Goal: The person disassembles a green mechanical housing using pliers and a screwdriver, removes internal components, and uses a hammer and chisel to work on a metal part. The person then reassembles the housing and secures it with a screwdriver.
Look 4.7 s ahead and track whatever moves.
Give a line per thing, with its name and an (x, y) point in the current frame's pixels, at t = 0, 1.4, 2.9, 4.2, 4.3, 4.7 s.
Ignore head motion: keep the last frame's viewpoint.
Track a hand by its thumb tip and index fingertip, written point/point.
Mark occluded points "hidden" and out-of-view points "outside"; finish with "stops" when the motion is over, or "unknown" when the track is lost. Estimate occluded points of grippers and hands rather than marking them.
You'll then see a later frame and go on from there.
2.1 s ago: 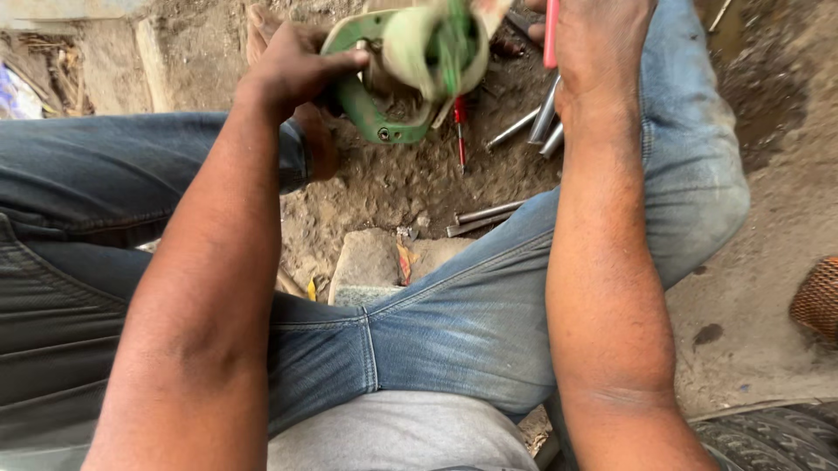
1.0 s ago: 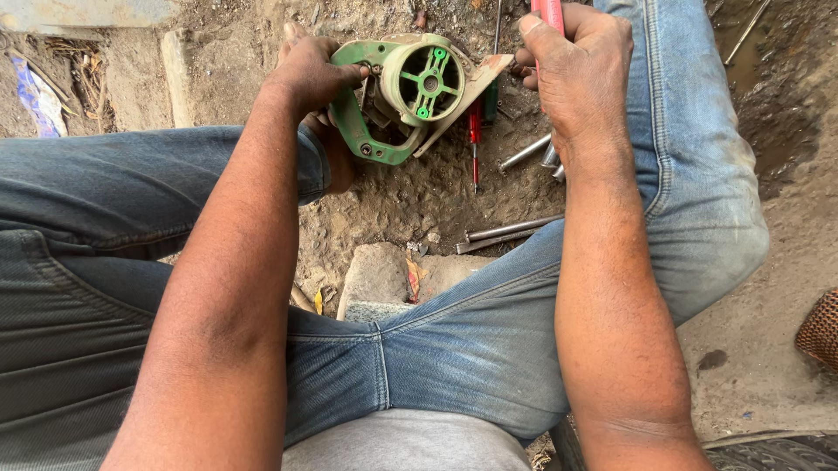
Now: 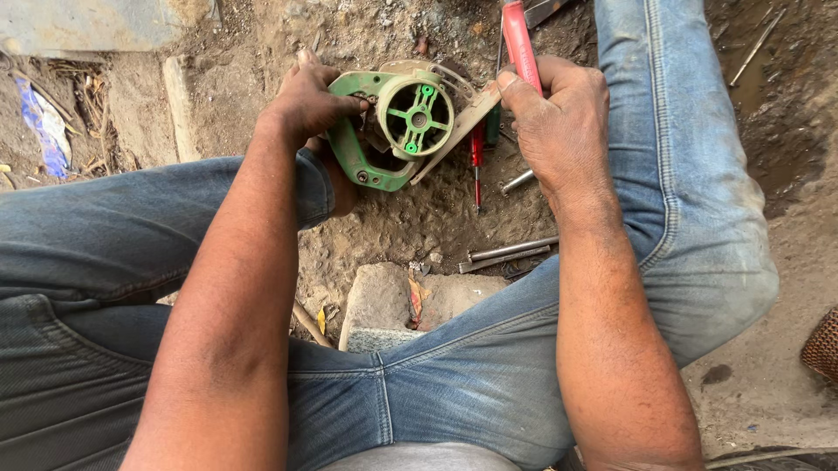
green power tool housing: (401, 124) (402, 105) (425, 100) (421, 99) (421, 98) (429, 94)
pliers with pink-red handles: (519, 42) (483, 60) stops
red-handled screwdriver: (477, 152) (477, 152) (477, 152) (477, 152) (477, 160) (551, 101)
left hand: (366, 106)/(345, 82) (392, 77)/(358, 56) (384, 89)/(356, 47) (389, 80)/(360, 43) (398, 81)/(366, 44) (397, 88)/(363, 40)
right hand: (506, 76)/(503, 85) (416, 140)/(440, 61) (538, 68)/(548, 67) (468, 137)/(494, 127) (477, 139)/(503, 133) (563, 94)/(580, 82)

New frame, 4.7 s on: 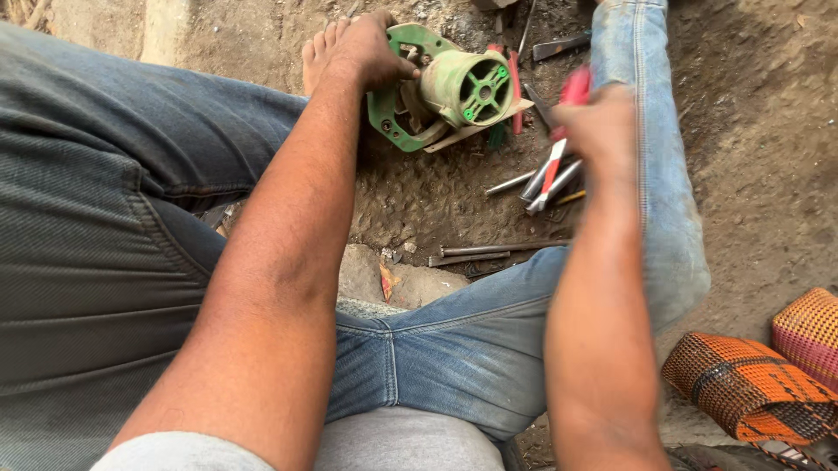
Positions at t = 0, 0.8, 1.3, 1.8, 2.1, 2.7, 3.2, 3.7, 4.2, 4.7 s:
green power tool housing: (443, 92) (433, 89) (433, 87) (430, 97) (437, 116) (433, 110) (420, 100) (422, 99) (429, 102) (443, 107)
red-handled screwdriver: (566, 115) (492, 36) (493, 37) (491, 39) (494, 39) hidden hidden hidden hidden (475, 38)
left hand: (418, 78)/(393, 26) (426, 64)/(410, 24) (425, 65)/(406, 27) (441, 66)/(445, 3) (485, 44)/(485, 33) (478, 42)/(471, 33) (466, 29)/(459, 33) (462, 20)/(461, 24) (454, 27)/(448, 43) (469, 38)/(461, 24)
right hand: (561, 117)/(573, 111) (483, 43)/outside (485, 48)/(529, 3) (479, 20)/(514, 15) (464, 11)/outside outside outside/(481, 36) outside/(471, 26) outside/(451, 26) outside/(492, 0)

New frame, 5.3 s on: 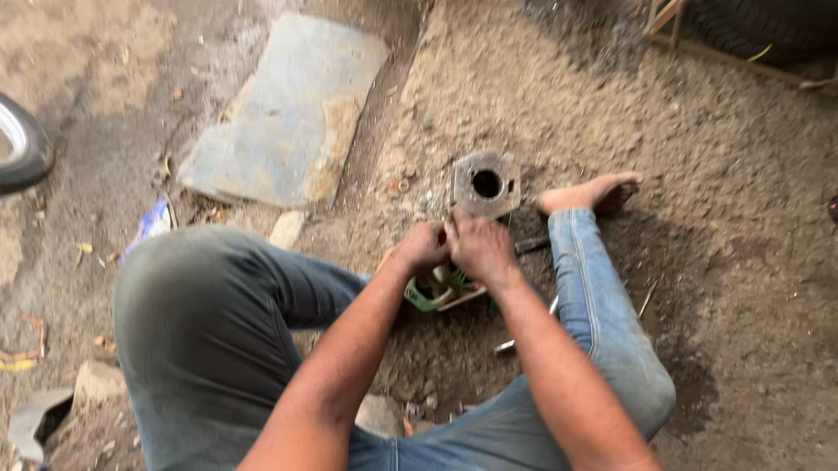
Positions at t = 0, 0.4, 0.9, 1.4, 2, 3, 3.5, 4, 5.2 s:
left hand: (456, 243)/(450, 236) (433, 250)/(435, 243) (427, 252)/(430, 242) (429, 253)/(430, 245) (430, 253)/(430, 243) (429, 251)/(429, 245) (429, 249)/(429, 244) (424, 254)/(429, 243) (431, 253)/(435, 240)
right hand: (448, 226)/(460, 209) (441, 224)/(447, 212) (439, 228)/(450, 219) (446, 228)/(453, 219) (442, 229)/(448, 213) (450, 234)/(456, 221) (444, 234)/(455, 223) (432, 232)/(452, 230) (443, 236)/(459, 231)

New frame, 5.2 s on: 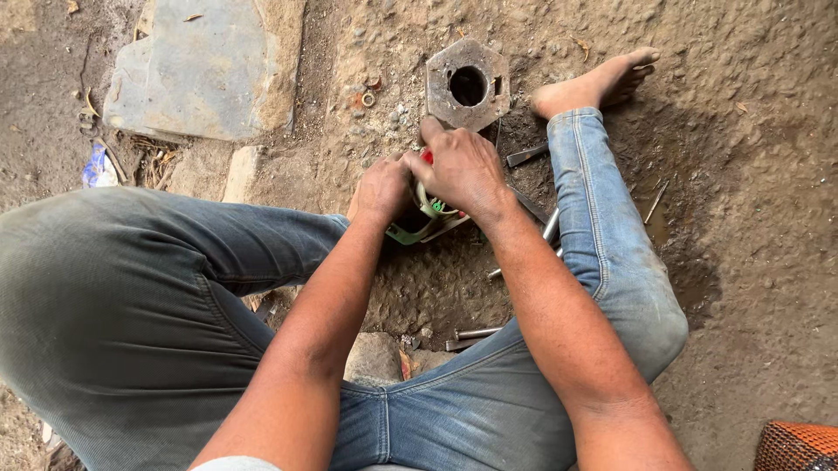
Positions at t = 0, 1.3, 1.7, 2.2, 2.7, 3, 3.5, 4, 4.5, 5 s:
green power tool housing: (426, 209) (425, 211) (386, 225) (407, 194) (403, 194) (405, 191) (418, 202) (407, 200) (406, 200) (431, 195)
red-handled screwdriver: (427, 157) (427, 158) hidden hidden hidden hidden (543, 142) (548, 133) (563, 138) (562, 136)
left hand: (409, 176)/(412, 160) (410, 172)/(413, 162) (392, 173)/(397, 158) (377, 172)/(383, 157) (374, 171)/(380, 159) (372, 173)/(379, 162) (402, 175)/(404, 171) (394, 186)/(394, 172) (394, 195)/(399, 172) (410, 166)/(410, 169)
right hand: (417, 160)/(435, 150) (417, 155)/(425, 142) (387, 155)/(383, 119) (403, 126)/(406, 133) (406, 124)/(404, 149) (396, 121)/(396, 118) (523, 141)/(535, 140) (533, 136)/(551, 126) (548, 140)/(560, 139) (564, 129)/(581, 115)

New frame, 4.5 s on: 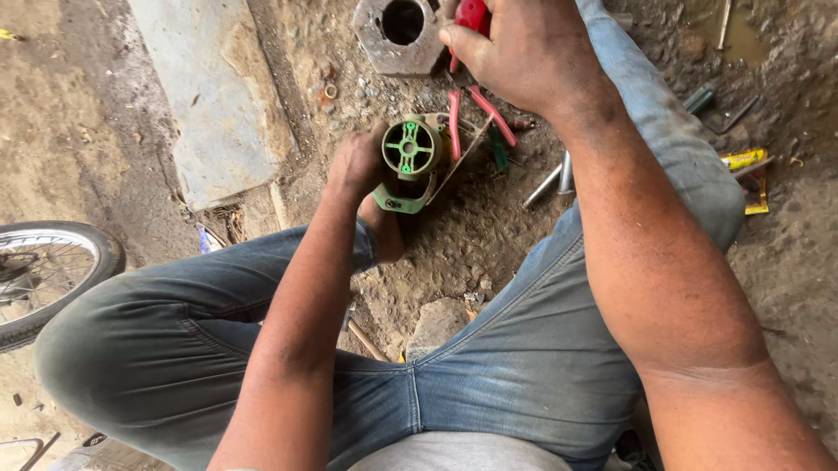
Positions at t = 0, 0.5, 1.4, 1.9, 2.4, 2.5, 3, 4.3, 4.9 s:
green power tool housing: (409, 161) (426, 146) stops
red-handled screwdriver: (467, 21) (475, 18) (468, 18) (469, 24) (468, 25) (465, 27) (464, 29) (459, 32) (457, 35)
left hand: (396, 162)/(389, 138) (391, 128)/(396, 130) (396, 120)/(401, 123) (393, 123)/(398, 138) (395, 138)/(401, 128) (395, 137)/(400, 129) (390, 130)/(393, 126) (397, 134)/(396, 124) (391, 133)/(395, 134)
right hand: (450, 34)/(464, 25) (467, 9)/outside (457, 17)/outside (457, 21)/outside (458, 27)/(470, 3) (457, 27)/(467, 4) (455, 25)/(464, 0) (453, 27)/(460, 3) (451, 30)/(456, 10)

